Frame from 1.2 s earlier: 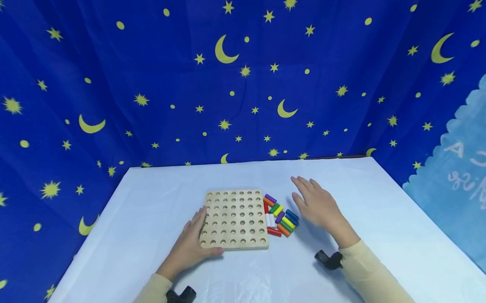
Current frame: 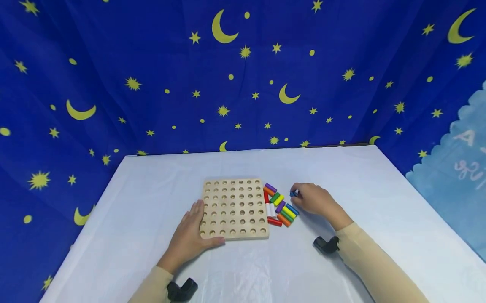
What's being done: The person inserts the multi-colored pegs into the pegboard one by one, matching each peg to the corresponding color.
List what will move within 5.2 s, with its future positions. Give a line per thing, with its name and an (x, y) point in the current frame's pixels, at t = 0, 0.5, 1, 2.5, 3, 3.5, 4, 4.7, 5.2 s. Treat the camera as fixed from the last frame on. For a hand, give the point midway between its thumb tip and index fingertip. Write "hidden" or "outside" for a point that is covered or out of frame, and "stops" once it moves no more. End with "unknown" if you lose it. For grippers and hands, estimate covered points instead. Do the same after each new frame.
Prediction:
blue peg: (294, 194) (292, 191) (291, 183) (251, 171) (249, 175) stops
blue peg: (292, 209) (292, 209) (292, 209) (292, 209) (292, 209) (292, 209) (292, 209) (290, 205) (291, 198)
right hand: (289, 198) (289, 194) (289, 186) (248, 174) (247, 178) (251, 177) (286, 195) (291, 205) (290, 201)

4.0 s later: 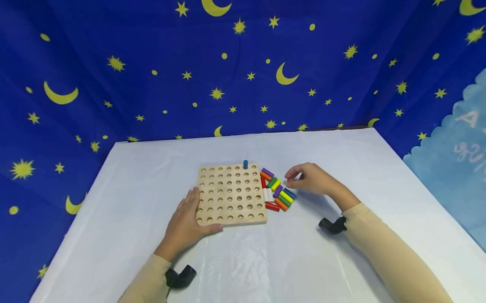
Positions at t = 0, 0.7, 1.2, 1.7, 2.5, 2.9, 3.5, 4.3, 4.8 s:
blue peg: (289, 194) (287, 191) (288, 185) (289, 186) (282, 159) (274, 157) (255, 162) stops
right hand: (283, 182) (288, 192) (287, 188) (287, 189) (279, 164) (271, 160) (253, 165) (254, 164) (267, 172)

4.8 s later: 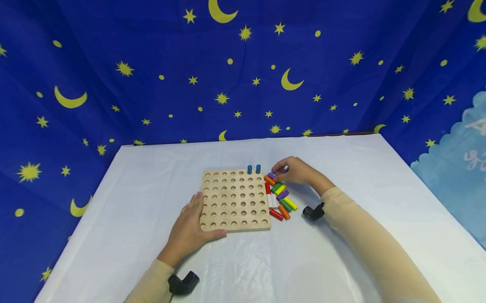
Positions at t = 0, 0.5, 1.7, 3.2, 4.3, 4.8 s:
purple peg: (272, 176) (275, 177) (267, 167) (251, 176) stops
right hand: (271, 176) (273, 180) (265, 171) (249, 181) (280, 191) (282, 196)

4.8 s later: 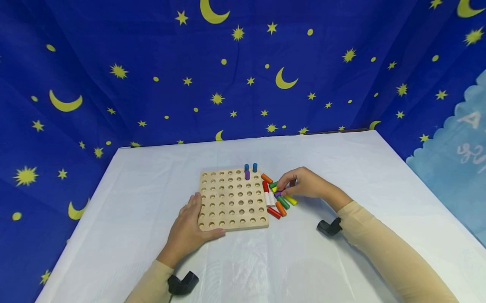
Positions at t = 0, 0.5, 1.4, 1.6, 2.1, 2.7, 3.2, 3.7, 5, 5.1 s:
purple peg: (278, 194) (285, 191) (286, 177) (284, 174) (284, 168) (263, 168) (256, 173) stops
right hand: (278, 194) (283, 195) (283, 182) (282, 178) (281, 172) (261, 172) (254, 176) (262, 171) (266, 178) (265, 177)

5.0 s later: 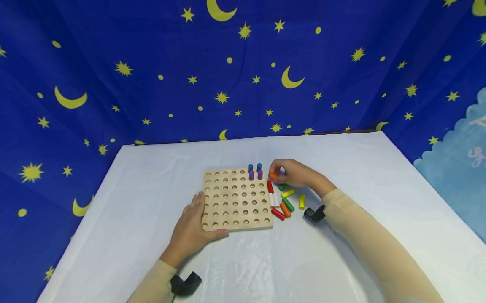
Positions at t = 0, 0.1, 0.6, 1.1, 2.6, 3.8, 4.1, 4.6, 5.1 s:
orange peg: (273, 176) (273, 174) (269, 171) (258, 178) (252, 183) stops
orange peg: (285, 210) (285, 210) (285, 210) (285, 210) (285, 210) (285, 208) (286, 206) (287, 208) (285, 192)
right hand: (270, 179) (269, 177) (266, 174) (255, 181) (277, 186) (284, 212) (285, 211) (284, 212) (282, 198)

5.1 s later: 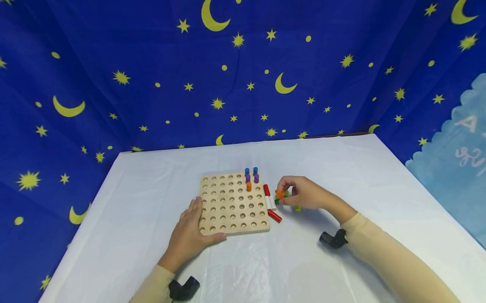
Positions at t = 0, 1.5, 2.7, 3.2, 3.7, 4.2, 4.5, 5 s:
orange peg: (280, 194) (258, 183) stops
yellow peg: (298, 208) (298, 208) (298, 204) (297, 202) (295, 197) (290, 189) (286, 187) (270, 183)
right hand: (278, 200) (256, 188) (295, 206) (294, 206) (291, 200) (287, 193) (283, 190) (267, 187)

